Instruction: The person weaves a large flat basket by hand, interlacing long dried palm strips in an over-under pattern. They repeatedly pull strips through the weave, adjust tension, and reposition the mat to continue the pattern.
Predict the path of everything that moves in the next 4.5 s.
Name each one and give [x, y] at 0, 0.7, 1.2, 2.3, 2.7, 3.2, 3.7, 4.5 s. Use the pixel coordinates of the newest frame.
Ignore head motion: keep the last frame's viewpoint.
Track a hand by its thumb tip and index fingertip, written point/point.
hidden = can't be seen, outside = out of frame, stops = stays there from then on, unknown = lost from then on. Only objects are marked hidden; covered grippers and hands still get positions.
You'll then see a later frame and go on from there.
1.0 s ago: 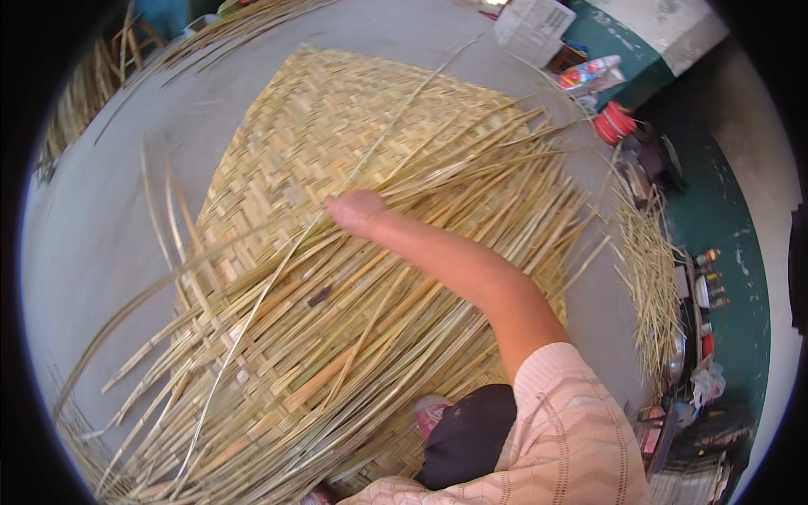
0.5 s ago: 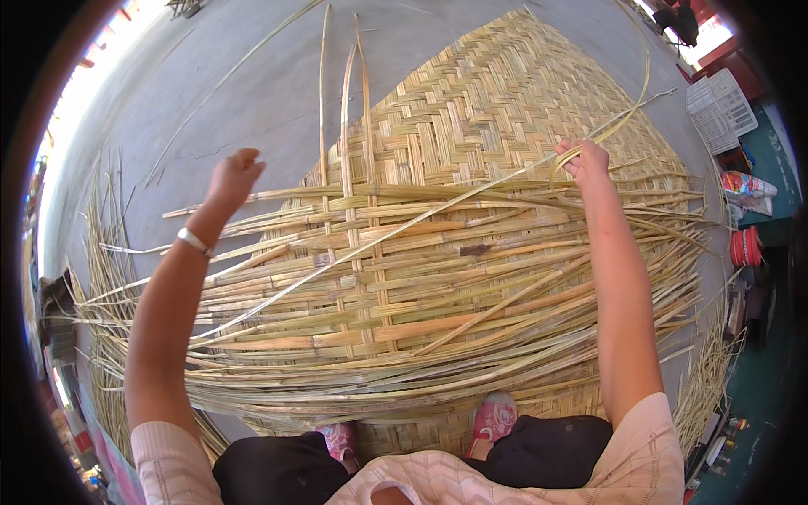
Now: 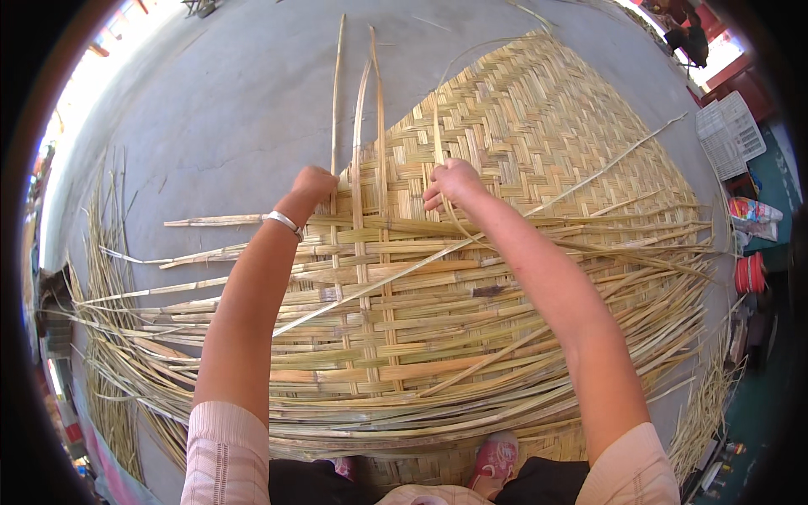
long greenish palm strip: [446, 202] [406, 182] [395, 182] [388, 191] [395, 192] [405, 184] [415, 177] [424, 185]
left hand: [335, 179]/[331, 183] [312, 151]/[319, 163] [330, 140]/[345, 144] [281, 191]/[277, 193] [302, 198]/[300, 198] [292, 205]/[292, 210] [297, 201]/[292, 208] [300, 200]/[297, 207]
right hand: [436, 171]/[434, 173] [399, 182]/[403, 169] [391, 182]/[383, 174] [405, 189]/[406, 194] [398, 191]/[407, 193] [406, 190]/[408, 190] [415, 177]/[416, 174] [446, 180]/[453, 180]

